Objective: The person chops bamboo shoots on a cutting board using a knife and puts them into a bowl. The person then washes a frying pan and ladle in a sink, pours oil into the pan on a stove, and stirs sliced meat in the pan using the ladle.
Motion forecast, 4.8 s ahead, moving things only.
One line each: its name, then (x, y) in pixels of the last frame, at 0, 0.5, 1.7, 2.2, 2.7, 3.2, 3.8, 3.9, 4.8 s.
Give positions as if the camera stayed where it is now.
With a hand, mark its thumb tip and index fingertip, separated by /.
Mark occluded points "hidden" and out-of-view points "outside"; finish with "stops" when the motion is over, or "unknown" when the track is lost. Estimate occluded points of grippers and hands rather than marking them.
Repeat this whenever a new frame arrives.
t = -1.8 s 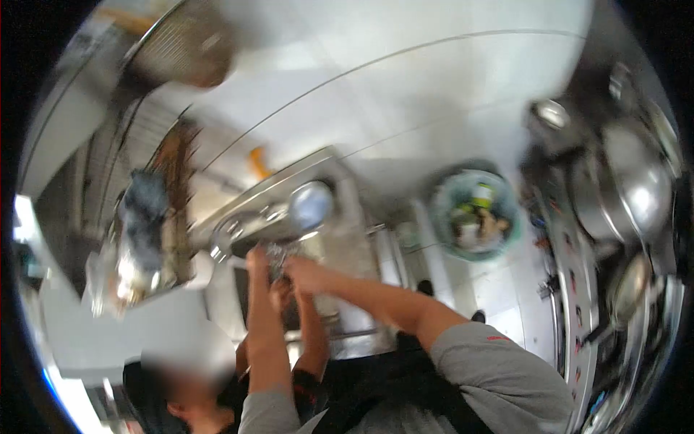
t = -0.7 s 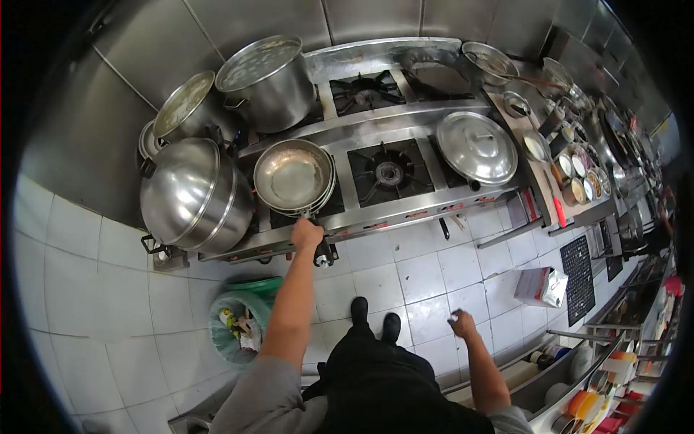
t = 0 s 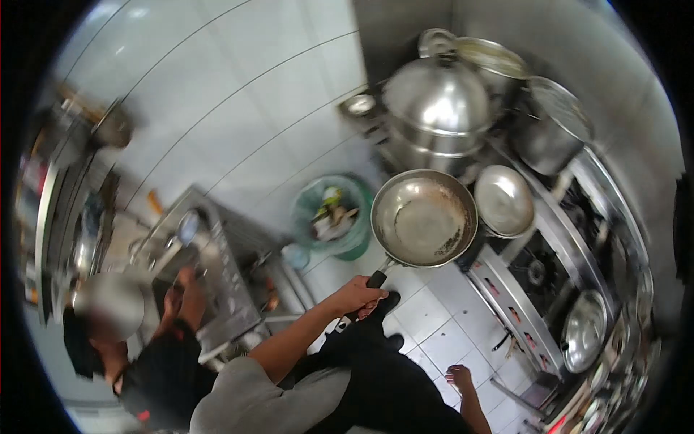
steel frying pan with black handle: (424, 218) (230, 221) (208, 224) (187, 227) (170, 233) (154, 268) (176, 281) (174, 284) (168, 287)
left hand: (387, 294)/(372, 301) (249, 296)/(245, 303) (240, 290)/(237, 301) (218, 289)/(215, 305) (197, 287)/(195, 301) (182, 308)/(182, 318) (195, 308)/(196, 321) (192, 312)/(192, 324) (182, 315)/(182, 325)
right hand: (449, 368)/(448, 367) (427, 350)/(426, 350) (413, 292)/(414, 293) (415, 293)/(414, 295) (408, 285)/(408, 287) (243, 246)/(238, 245) (167, 294)/(171, 299) (182, 310)/(190, 308) (184, 306)/(190, 303)

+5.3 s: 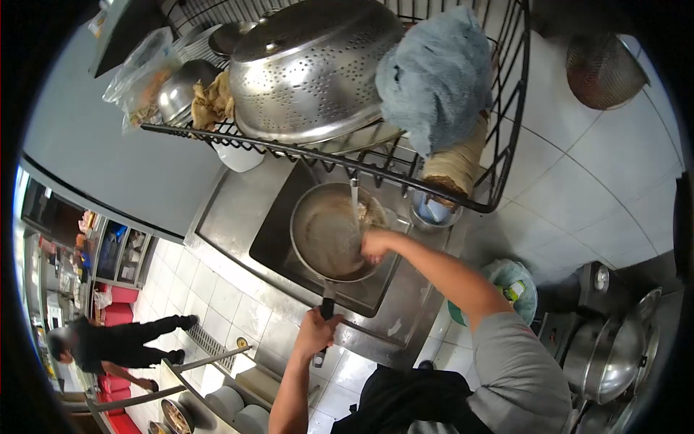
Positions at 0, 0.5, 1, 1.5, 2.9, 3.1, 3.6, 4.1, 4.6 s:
steel frying pan with black handle: (338, 232) (258, 235) (280, 289) (495, 399) outside stops
left hand: (340, 315)/(331, 325) (245, 322)/(244, 321) (237, 354)/(234, 347) (430, 391)/(435, 387) outside outside outside outside outside
right hand: (358, 249)/(363, 253) (393, 190)/(401, 187) (409, 277)/(415, 263) outside outside outside outside outside outside

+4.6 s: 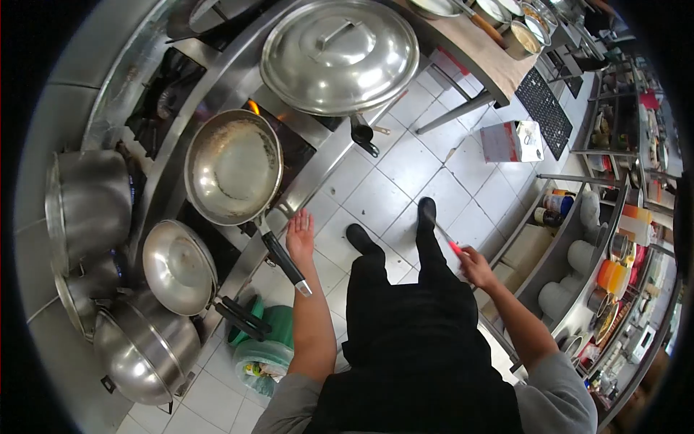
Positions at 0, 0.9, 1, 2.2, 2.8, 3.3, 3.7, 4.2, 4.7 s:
large round steel lid: (339, 55) (339, 55) (339, 55) (339, 55) (344, 35) (164, 55) (34, 205) (40, 240) (59, 255)
red long-nosed gas lighter: (454, 247) (487, 271) (492, 266) (507, 66) stops
left hand: (289, 220)/(294, 215) (290, 214)/(292, 211) (290, 215)/(292, 212) (370, 38)/(359, 28) (340, 24)/(336, 22) (128, 61)/(118, 65) unknown
right hand: (458, 253)/(455, 254) (490, 277)/(485, 279) (496, 273)/(491, 275) (523, 89)/(522, 68) (543, 128)/(541, 111) (524, 129)/(522, 111) (494, 157)/(492, 143) (495, 176)/(496, 162) (508, 173)/(513, 163)

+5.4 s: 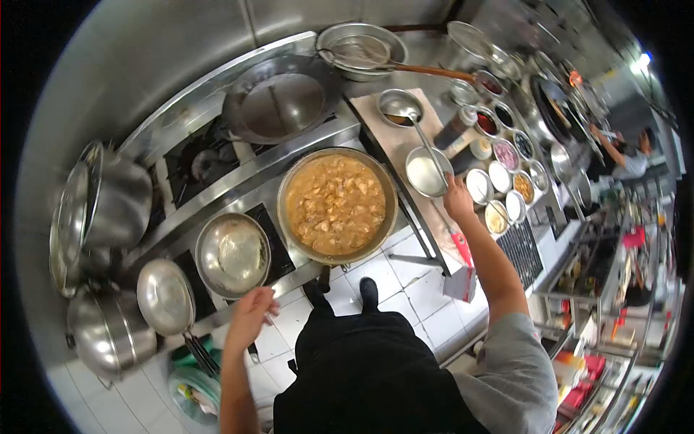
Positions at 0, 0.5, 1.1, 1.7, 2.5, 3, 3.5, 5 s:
steel ladle with wooden handle: (428, 149) (423, 180) (391, 246) (395, 246) (392, 230) (361, 225) (393, 249) (400, 228)
left hand: (268, 294)/(272, 292) (324, 270)/(329, 286) (331, 269)/(335, 284) (332, 268)/(338, 277) stops
right hand: (447, 193)/(450, 173) (461, 227)/(459, 200) (406, 271)/(399, 262) (426, 301)/(425, 274) (424, 276)/(421, 249) (406, 256)/(387, 233) (440, 290)/(426, 267) (428, 272)/(426, 248)

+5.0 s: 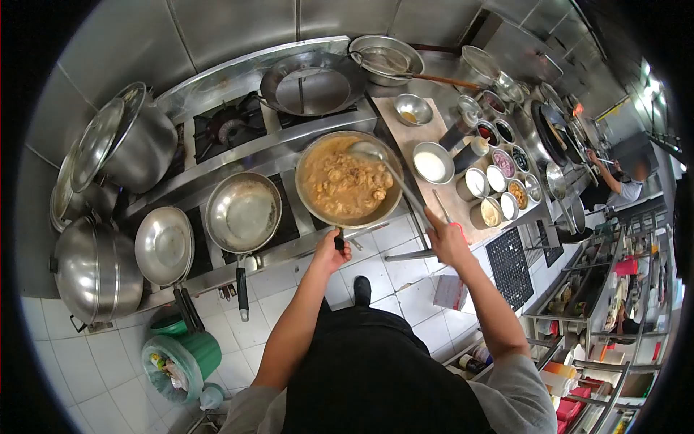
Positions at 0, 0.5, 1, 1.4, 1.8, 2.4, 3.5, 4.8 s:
steel ladle with wooden handle: (407, 192) (393, 203) (408, 188) (388, 212) (399, 206) (386, 228) (371, 186) (402, 203)
left hand: (339, 230)/(342, 237) (339, 229)/(342, 235) (340, 231)/(344, 235) (340, 231)/(344, 236) (338, 230)/(346, 241) (345, 229)/(345, 242) (342, 229)/(345, 239) (158, 234)/(164, 233)
right hand: (429, 232)/(428, 211) (405, 228)/(403, 216) (418, 224)/(422, 206) (398, 233)/(395, 230) (415, 247)/(416, 225) (408, 271)/(408, 249) (410, 211)/(395, 191) (423, 245)/(420, 234)

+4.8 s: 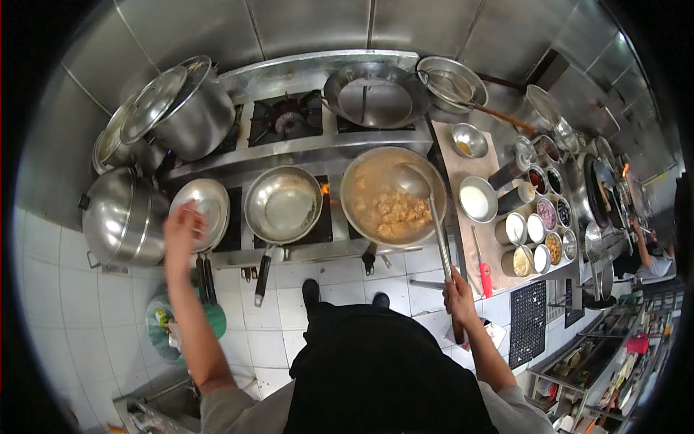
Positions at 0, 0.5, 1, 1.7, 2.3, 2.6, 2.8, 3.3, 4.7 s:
large round steel lid: (154, 103) (152, 101) (150, 115) (201, 96) (404, 192) (406, 196) (406, 199) (369, 240) hidden
steel ladle with wooden handle: (438, 233) (426, 242) (402, 241) (411, 238) (501, 309) (504, 323) (503, 313) (423, 264) outside
left hand: (195, 206)/(201, 206) (138, 90)/(135, 82) (144, 101)/(142, 98) (182, 77)/(179, 70) (403, 182)/(401, 173) (405, 190)/(403, 182) (403, 192)/(402, 184) (309, 299)/(307, 294) outside
right hand: (448, 279)/(448, 268) (410, 291)/(425, 280) (383, 293)/(402, 282) (402, 282)/(414, 270) (483, 359)/(488, 344) (482, 372)/(486, 358) (484, 369)/(485, 354) (457, 333)/(441, 317) outside

